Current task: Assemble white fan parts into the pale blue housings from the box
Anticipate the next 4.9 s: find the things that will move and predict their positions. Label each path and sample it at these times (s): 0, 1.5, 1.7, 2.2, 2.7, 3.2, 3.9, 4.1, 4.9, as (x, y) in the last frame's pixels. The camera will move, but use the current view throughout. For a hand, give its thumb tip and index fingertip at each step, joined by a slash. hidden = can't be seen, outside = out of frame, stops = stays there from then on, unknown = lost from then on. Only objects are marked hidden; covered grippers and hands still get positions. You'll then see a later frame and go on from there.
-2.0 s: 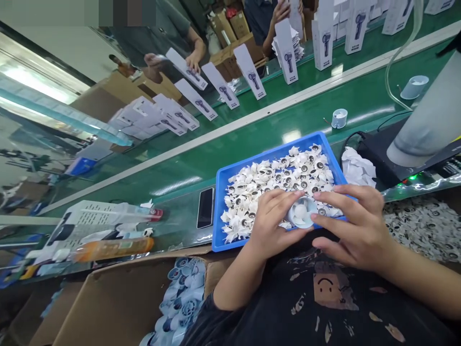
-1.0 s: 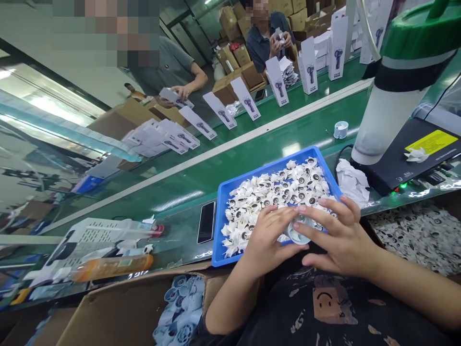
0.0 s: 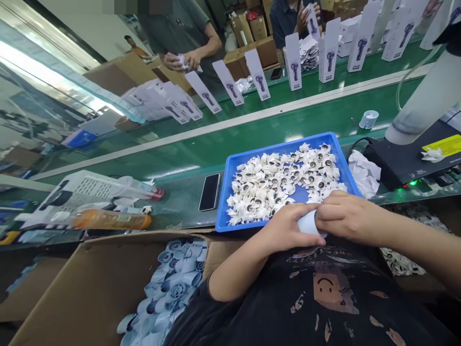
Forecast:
pale blue fan housing: (310, 224) (302, 214) (303, 220) (302, 216) (306, 216) (300, 221) (309, 220) (310, 221) (305, 218)
left hand: (329, 246)/(324, 205) (319, 233)/(310, 193) (317, 244)/(314, 200) (317, 225)/(310, 198) (315, 220)/(310, 197) (315, 243)/(304, 199) (322, 248)/(315, 200) (323, 248)/(317, 198) (317, 247)/(310, 198)
right hand: (315, 226)/(317, 229) (308, 208)/(303, 209) (311, 222)/(305, 218) (302, 213)/(305, 219) (301, 213)/(301, 218) (309, 246)/(303, 218) (325, 256)/(308, 222) (328, 250)/(311, 219) (338, 255)/(311, 224)

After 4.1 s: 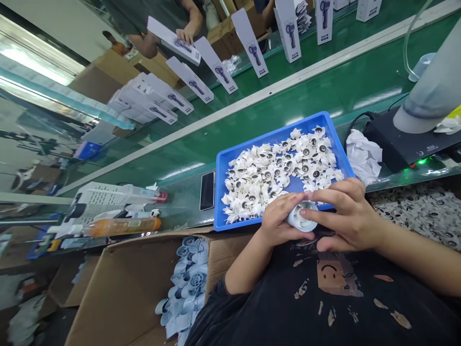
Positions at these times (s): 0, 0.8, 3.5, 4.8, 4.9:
pale blue fan housing: hidden hidden (309, 209) (276, 202) (276, 201)
translucent dispenser bottle with green cap: (435, 88) (435, 88) (413, 52) (459, 104) (459, 104)
left hand: (318, 243)/(307, 193) (312, 241)/(300, 192) (317, 225)/(309, 191) (289, 205)/(279, 191) (290, 203)/(280, 188)
right hand: (320, 248)/(305, 213) (330, 256)/(305, 218) unknown

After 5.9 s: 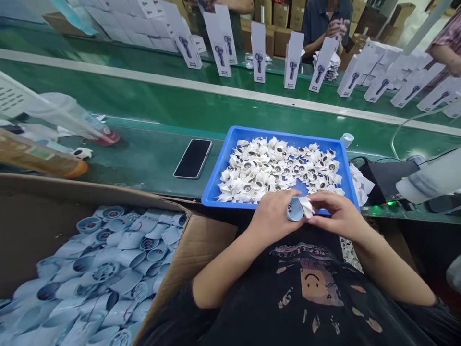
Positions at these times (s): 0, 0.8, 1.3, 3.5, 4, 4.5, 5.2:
pale blue fan housing: (295, 209) (300, 217) (305, 205) hidden hidden hidden hidden
pale blue fan housing: hidden hidden hidden hidden (195, 195) (312, 200) (344, 222)
translucent dispenser bottle with green cap: (436, 179) (436, 179) (436, 179) (436, 179) (450, 166) outside outside
white fan impeller: (307, 207) (300, 217) (306, 205) hidden hidden hidden hidden
left hand: (306, 218)/(301, 197) (309, 215)/(307, 205) (314, 213)/(309, 192) unknown
right hand: (309, 219)/(302, 203) (302, 212)/(299, 213) (313, 235)/(306, 210) unknown

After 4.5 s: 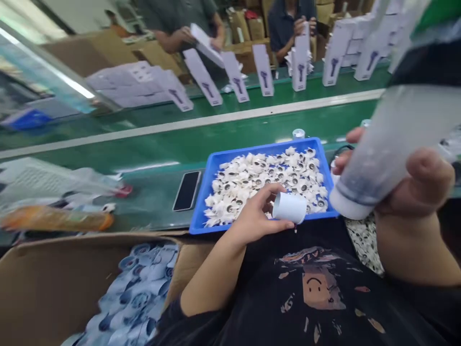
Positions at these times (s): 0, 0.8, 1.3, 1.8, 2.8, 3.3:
pale blue fan housing: (290, 208) (322, 226) (316, 216) (251, 201) (246, 201) (281, 218)
translucent dispenser bottle with green cap: (396, 130) (388, 139) (381, 145) (375, 150) stops
white fan impeller: hidden hidden hidden hidden (306, 179) (289, 214)
left hand: (293, 225)/(285, 194) (321, 234)/(331, 217) (308, 227)/(316, 203) (260, 207)/(253, 190) (258, 209)/(251, 190) (287, 226)/(287, 203)

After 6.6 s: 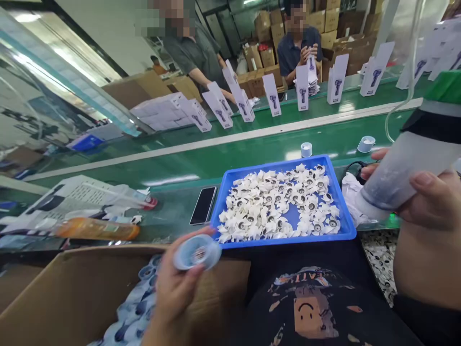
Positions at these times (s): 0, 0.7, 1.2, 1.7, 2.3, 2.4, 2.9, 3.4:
pale blue fan housing: hidden (335, 260) (323, 241) (242, 214) (242, 215) (246, 216) (287, 238) (288, 234)
translucent dispenser bottle with green cap: (411, 159) (409, 194) (398, 198) (371, 172) stops
white fan impeller: hidden hidden hidden hidden (291, 200) (293, 204) (291, 238) (290, 234)

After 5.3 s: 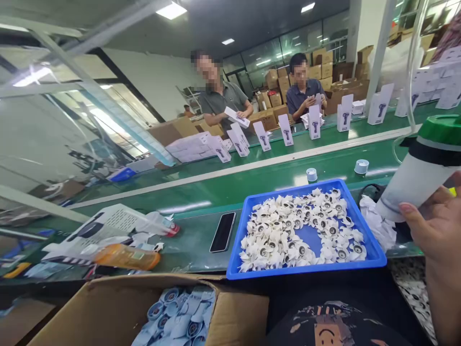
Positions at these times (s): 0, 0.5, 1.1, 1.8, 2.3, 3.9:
pale blue fan housing: hidden hidden (326, 258) (362, 273) (283, 247) (303, 264)
translucent dispenser bottle with green cap: (419, 173) (416, 172) (411, 170) (414, 177) (442, 185) (442, 185)

